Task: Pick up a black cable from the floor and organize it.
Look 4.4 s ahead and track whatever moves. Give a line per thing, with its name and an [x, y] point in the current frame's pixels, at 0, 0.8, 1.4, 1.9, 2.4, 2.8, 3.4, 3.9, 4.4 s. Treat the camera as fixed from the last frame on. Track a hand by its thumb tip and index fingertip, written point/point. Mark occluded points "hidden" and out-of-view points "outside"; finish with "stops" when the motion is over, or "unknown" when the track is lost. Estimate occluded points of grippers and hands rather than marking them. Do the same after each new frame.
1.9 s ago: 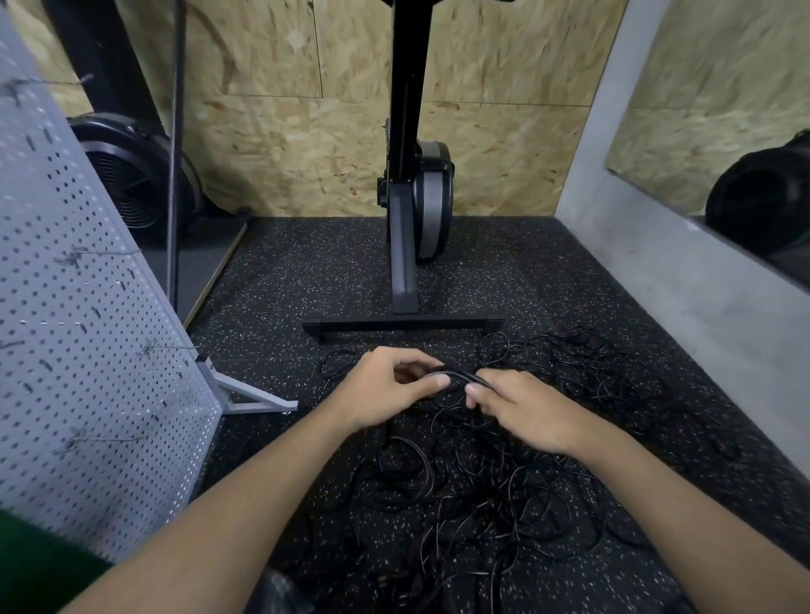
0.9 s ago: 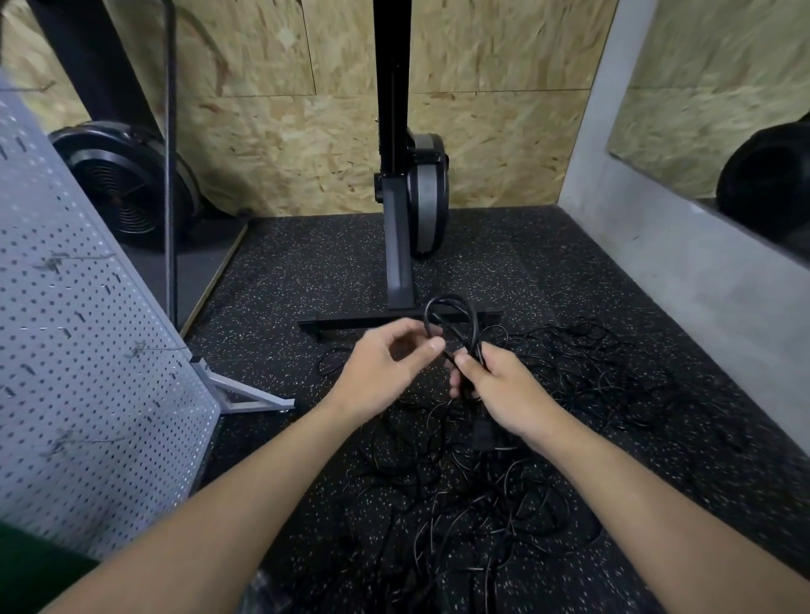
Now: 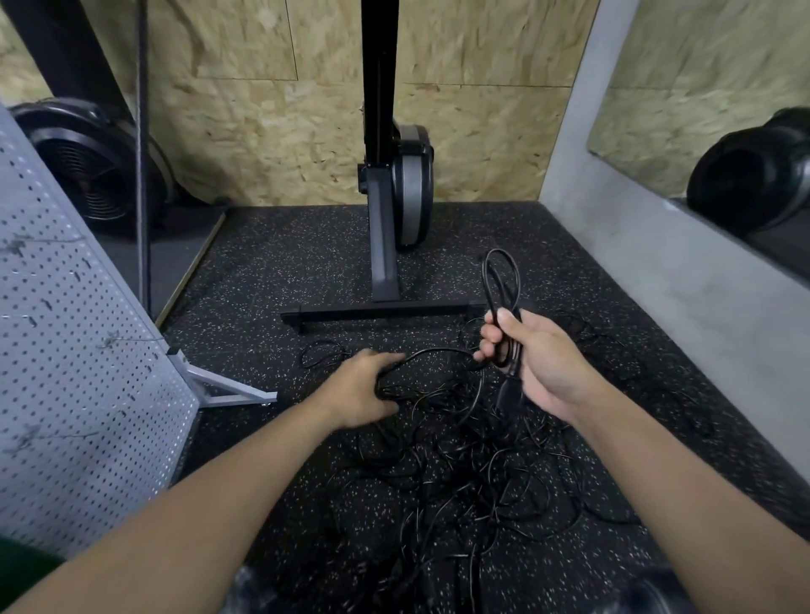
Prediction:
black power cable: [501, 329] [499, 333] [493, 335] [435, 359] [438, 366] [467, 336] [449, 358] [472, 335] [465, 351]
left hand: [396, 406]/[401, 354] [434, 383]/[424, 377] [430, 356]/[431, 365] [426, 339]/[403, 336] [415, 336]/[408, 352] [405, 350]/[412, 353] [420, 342]/[408, 352] [435, 371]/[445, 403] [449, 363]/[439, 355]
right hand: [496, 312]/[482, 320] [498, 317]/[482, 329] [503, 330]/[496, 345] [430, 381]/[426, 362] [439, 384]/[442, 402] [468, 341]/[468, 362] [433, 359]/[433, 384] [463, 328]/[453, 344] [468, 355]/[468, 375]

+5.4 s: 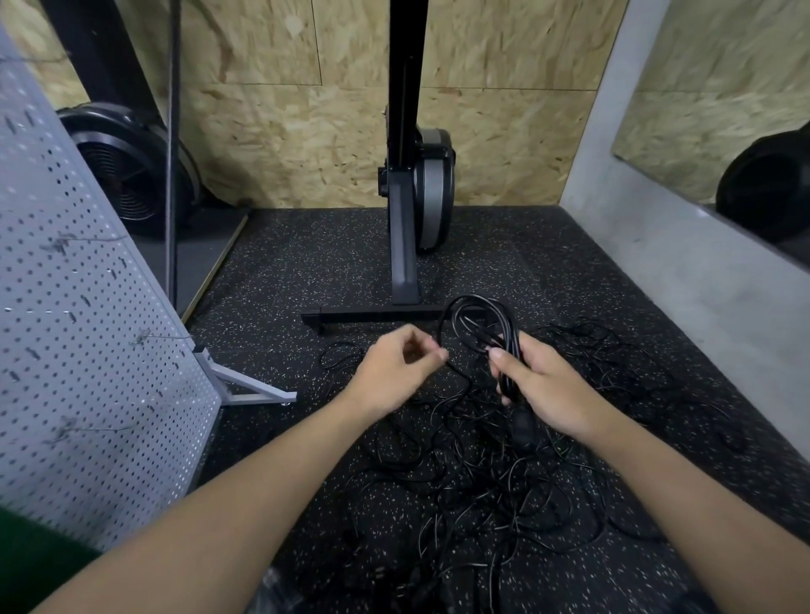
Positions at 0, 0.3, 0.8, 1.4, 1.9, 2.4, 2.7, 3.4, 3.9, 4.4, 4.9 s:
black power cable: [494, 348] [496, 348] [483, 348] [478, 355] [512, 337] [474, 366] [462, 385] [490, 351] [480, 358] [479, 358] [519, 337]
left hand: [442, 353]/[436, 358] [437, 348]/[437, 351] [451, 345]/[452, 348] [461, 359]/[463, 369] [468, 415]/[473, 414] [469, 383]/[458, 357] [462, 387]/[461, 353] [435, 348]/[449, 351] [451, 350]/[443, 349] [456, 348]/[442, 341] [484, 416]/[477, 420]
right hand: [490, 349]/[489, 368] [486, 354]/[485, 367] [476, 359]/[472, 363] [470, 370]/[463, 364] [504, 331]/[496, 337] [478, 376]/[477, 369] [443, 415]/[456, 401] [480, 360]/[477, 362] [459, 358]/[459, 361] [462, 363]/[458, 367] [506, 328]/[505, 336]

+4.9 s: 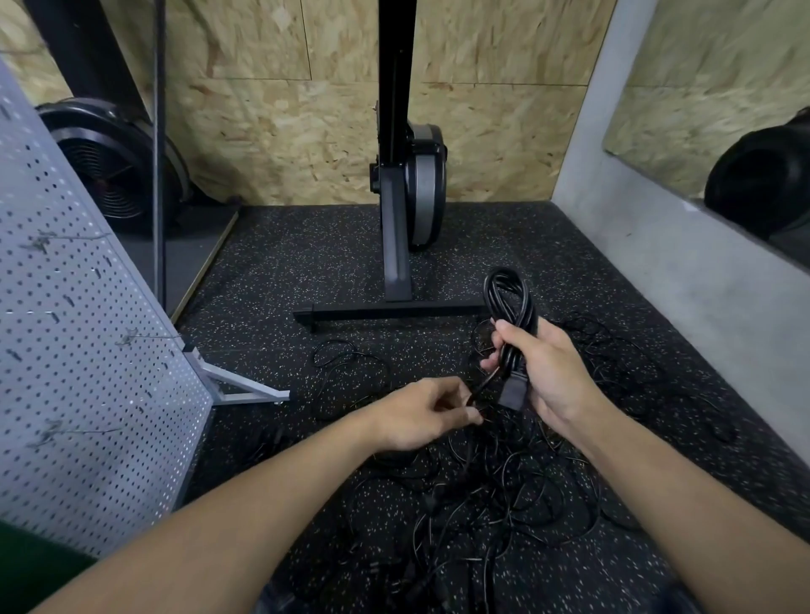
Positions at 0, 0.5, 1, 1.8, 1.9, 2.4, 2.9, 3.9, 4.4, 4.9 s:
black power cable: [510, 332] [490, 348] [452, 402] [488, 347] [494, 345] [483, 353] [457, 417] [490, 339] [488, 339] [472, 344]
left hand: [476, 411]/[469, 416] [473, 377]/[451, 366] [455, 390]/[450, 366] [458, 380]/[469, 386] [470, 383]/[473, 395] [477, 378]/[466, 380] [454, 366]/[443, 369] [484, 374]/[479, 358] [486, 338]/[460, 316] [467, 337]/[452, 313]
right hand: [497, 324]/[496, 331] [488, 347]/[486, 351] [445, 419]/[472, 434] [479, 361]/[488, 346] [485, 358]/[497, 335] [490, 367]/[496, 315] [484, 436]/[439, 413] [484, 368]/[494, 322] [470, 369]/[493, 338] [461, 380]/[481, 336]

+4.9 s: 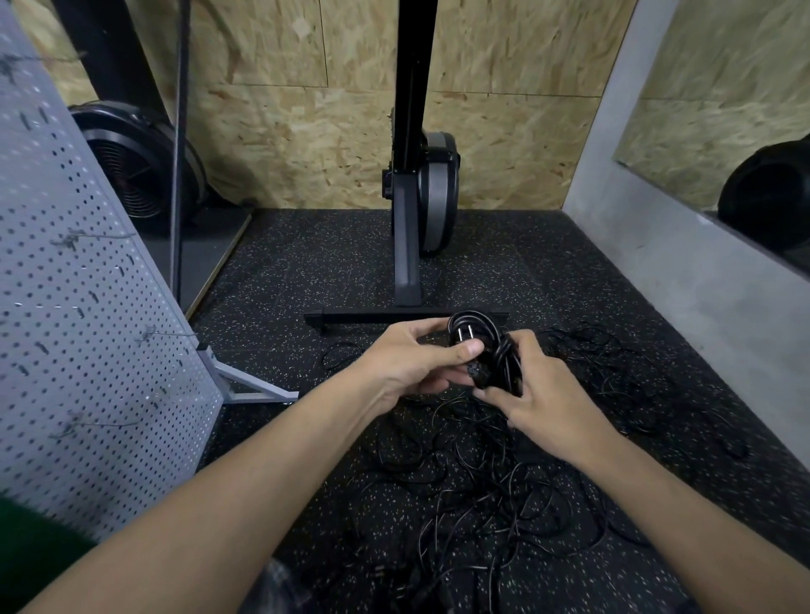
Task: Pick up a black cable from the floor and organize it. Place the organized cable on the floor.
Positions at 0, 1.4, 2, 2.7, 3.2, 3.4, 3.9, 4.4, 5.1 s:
black power cable: [486, 352] [470, 366] [483, 365] [482, 388] [468, 399] [462, 401] [357, 388] [248, 443] [217, 466]
left hand: [482, 344]/[466, 321] [460, 347]/[451, 345] [446, 363]/[458, 351] [415, 356]/[437, 346] [451, 422]/[478, 351] [439, 417]/[465, 364] [336, 405]/[332, 375] [255, 449]/[243, 454] [241, 484]/[236, 464]
right hand: [474, 387]/[494, 344] [448, 399]/[480, 370] [479, 364]/[468, 362] [471, 421]/[465, 386] [472, 431]/[466, 413] [462, 443]/[459, 398] [414, 443]/[411, 378] [369, 476]/[362, 434] [397, 517]/[396, 485]

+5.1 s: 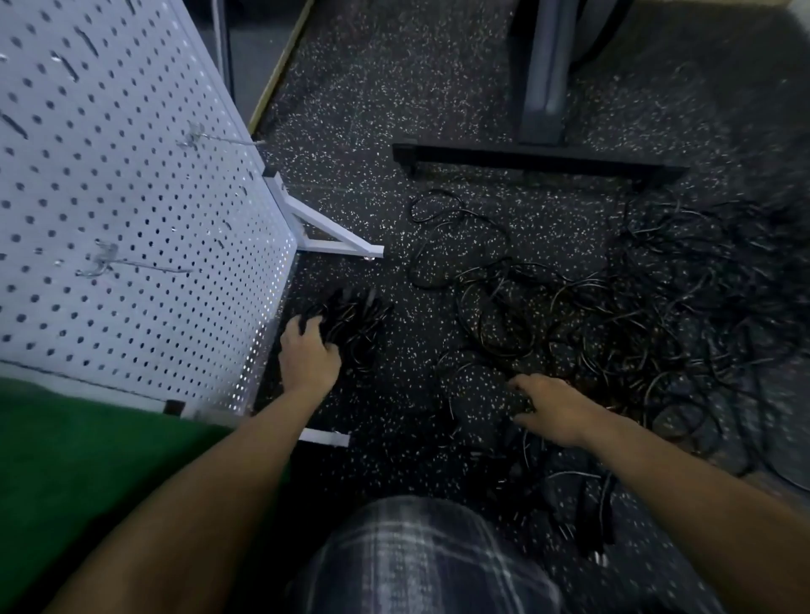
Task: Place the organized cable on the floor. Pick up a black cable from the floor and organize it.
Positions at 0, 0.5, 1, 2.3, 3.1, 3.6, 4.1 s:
black power cable: [449, 437] [449, 437] [492, 440] outside outside outside outside
left hand: [328, 345]/[320, 321] [453, 461]/[449, 421] [486, 426]/[472, 409] outside outside outside outside
right hand: [514, 415]/[509, 377] [551, 477]/[543, 440] [554, 472]/[544, 446] outside outside outside outside

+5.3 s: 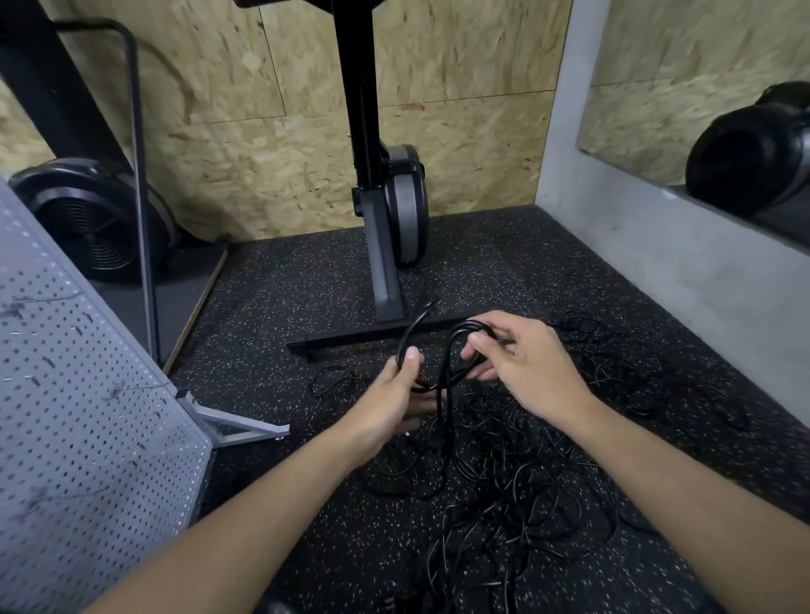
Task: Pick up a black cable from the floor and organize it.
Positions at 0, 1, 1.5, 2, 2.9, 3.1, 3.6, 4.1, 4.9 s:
black power cable: [445, 370] [449, 361] [440, 367] [417, 377] [448, 387] [432, 387] [424, 380] [441, 391] [436, 405]
left hand: [416, 348]/[424, 361] [420, 374]/[425, 393] [415, 343]/[436, 361] [398, 319]/[414, 327] [453, 446]/[457, 439] [441, 395]/[445, 398] [395, 335]/[402, 335] [404, 341]/[420, 362] [376, 345]/[392, 359]
right hand: [478, 337]/[462, 338] [512, 329]/[500, 317] [497, 362]/[500, 330] [428, 451]/[417, 421] [456, 353]/[442, 348] [450, 372]/[451, 355] [417, 426]/[415, 417] [434, 385]/[422, 385] [463, 362]/[447, 383]

